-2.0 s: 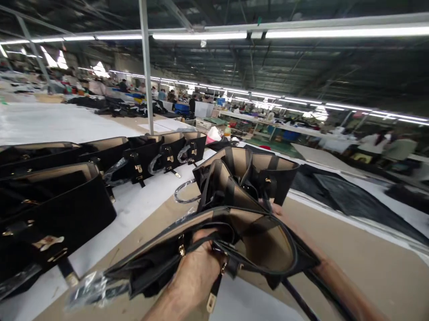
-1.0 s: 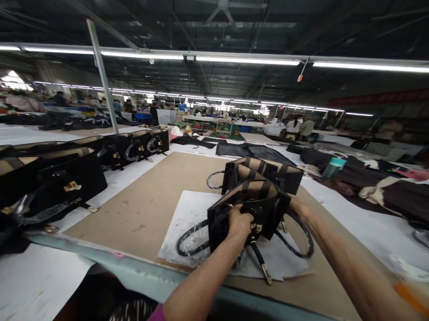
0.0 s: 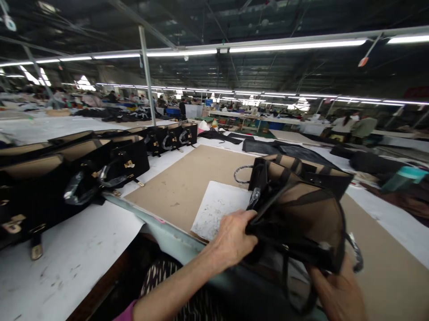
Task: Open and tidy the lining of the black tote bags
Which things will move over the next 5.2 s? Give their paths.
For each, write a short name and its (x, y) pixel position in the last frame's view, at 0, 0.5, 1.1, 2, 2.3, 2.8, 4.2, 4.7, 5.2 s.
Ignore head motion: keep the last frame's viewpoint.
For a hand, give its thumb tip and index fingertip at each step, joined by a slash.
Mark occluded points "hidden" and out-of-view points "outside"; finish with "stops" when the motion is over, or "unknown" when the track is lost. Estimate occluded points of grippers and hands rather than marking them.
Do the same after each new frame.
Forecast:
black tote bag: (296, 225) (234, 212) (199, 197) (199, 201) (200, 202) (209, 206) (215, 219) (239, 228) (242, 228)
left hand: (253, 236)/(260, 222) (180, 236)/(182, 216) (176, 205)/(174, 205) (171, 231)/(166, 205) (188, 192)/(176, 163) (169, 183)/(184, 175) (210, 184)/(206, 187) (239, 189)/(235, 190) (238, 190)/(236, 192)
right hand: (311, 255)/(324, 238) (264, 223)/(259, 191) (218, 237)/(221, 231) (220, 224)/(222, 221) (219, 204)/(229, 190) (237, 191)/(230, 181) (242, 195)/(236, 186) (275, 208)/(271, 201) (271, 201)/(269, 199)

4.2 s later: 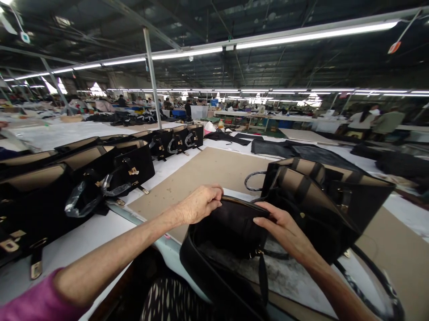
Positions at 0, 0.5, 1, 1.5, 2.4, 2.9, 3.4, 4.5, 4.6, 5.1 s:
black tote bag: (228, 250) (260, 264) (263, 263) (264, 262) (261, 264) (254, 261) (234, 249) (214, 251) (208, 254) (197, 260)
left hand: (220, 204)/(216, 208) (257, 211)/(252, 213) (255, 211)/(253, 213) (254, 210)/(254, 213) (252, 209)/(251, 211) (236, 207)/(237, 188) (217, 300)/(198, 258) (161, 245)/(170, 239) (159, 247)/(168, 240) (159, 255)/(167, 239)
right hand: (260, 218)/(252, 205) (305, 237)/(298, 226) (299, 227)/(294, 223) (298, 223)/(292, 221) (275, 211)/(272, 214) (256, 205)/(257, 211) (237, 198)/(243, 204) (250, 216)/(254, 210) (238, 221)/(228, 208) (187, 222)/(184, 228)

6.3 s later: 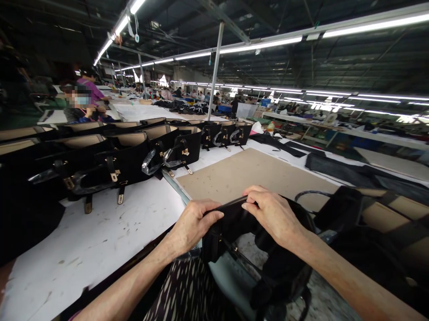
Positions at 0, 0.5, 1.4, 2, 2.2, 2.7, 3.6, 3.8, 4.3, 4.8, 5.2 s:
black tote bag: (260, 250) (259, 247) (264, 248) (263, 246) (261, 247) (267, 250) (288, 263) (282, 260) stops
left hand: (223, 211)/(225, 220) (221, 212)/(224, 220) (244, 210)/(240, 211) (245, 210)/(240, 212) (259, 213)/(254, 208) (268, 203)/(272, 203) (269, 203)/(265, 210) (270, 203)/(266, 210) (268, 202)/(266, 210) (274, 205)/(269, 211) (273, 205)/(269, 210)
right hand: (248, 204)/(251, 211) (247, 203)/(253, 210) (272, 198)/(278, 207) (270, 197)/(279, 205) (271, 195)/(279, 204) (306, 229)/(305, 213) (311, 221)/(302, 202) (298, 216)/(295, 209) (283, 206)/(283, 212) (285, 204)/(283, 210) (286, 204)/(286, 208)

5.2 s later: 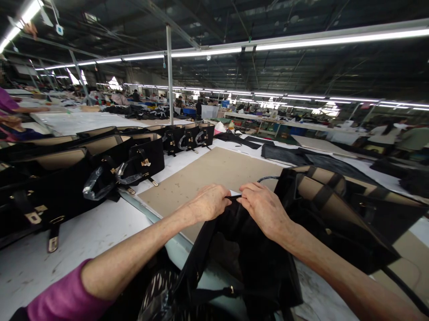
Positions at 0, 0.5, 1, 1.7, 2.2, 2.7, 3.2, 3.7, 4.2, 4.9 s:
black tote bag: (241, 255) (251, 253) (257, 253) (259, 256) (255, 255) (241, 254) (241, 254) (241, 256) (242, 257) (238, 264)
left hand: (229, 202)/(228, 208) (244, 208)/(242, 208) (243, 206)/(240, 208) (248, 203)/(248, 205) (242, 198)/(237, 202) (230, 197)/(225, 201) (228, 201)/(225, 206) (228, 196)/(225, 204) (230, 195)/(220, 202) (208, 203)/(204, 210)
right hand: (241, 198)/(242, 202) (260, 211)/(261, 196) (267, 209)/(265, 214) (263, 206)/(268, 215) (278, 249)/(272, 232) (264, 236)/(269, 223) (242, 203)/(249, 203) (240, 198)/(249, 203) (232, 197)/(240, 199) (216, 198)/(225, 204)

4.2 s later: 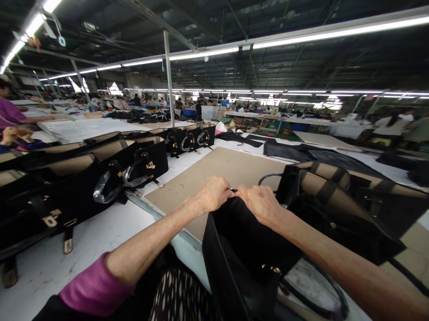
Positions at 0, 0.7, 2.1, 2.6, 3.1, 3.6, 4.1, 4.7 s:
black tote bag: (248, 251) (244, 258) (239, 200) (227, 205) (234, 219) (237, 217) (242, 219) (245, 220)
left hand: (234, 193)/(225, 200) (213, 201)/(209, 208) (210, 186)/(206, 171) (205, 173)/(207, 169) (213, 183)/(218, 180) (216, 181)/(229, 176) (216, 185)/(229, 180) (238, 184)/(245, 184)
right hand: (236, 195)/(244, 197) (221, 196)/(230, 202) unknown

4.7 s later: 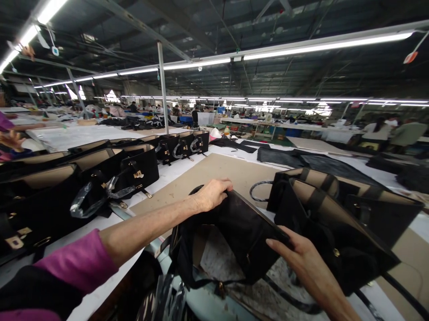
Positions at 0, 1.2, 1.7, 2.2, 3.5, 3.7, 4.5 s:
black tote bag: (229, 236) (226, 237) (224, 235) (225, 236) (223, 236) (221, 237) (215, 235)
left hand: (224, 195)/(230, 196) (222, 198)/(224, 199) (221, 195)/(225, 195) (222, 195)/(226, 196) (224, 194)/(227, 195) (225, 195)/(227, 188) (212, 193)/(211, 194)
right hand: (270, 238)/(269, 242) (271, 233)/(274, 222) (268, 229)/(270, 219) (267, 222)/(267, 220) (247, 201)/(249, 206) (240, 195)/(243, 201) (235, 194)/(240, 199)

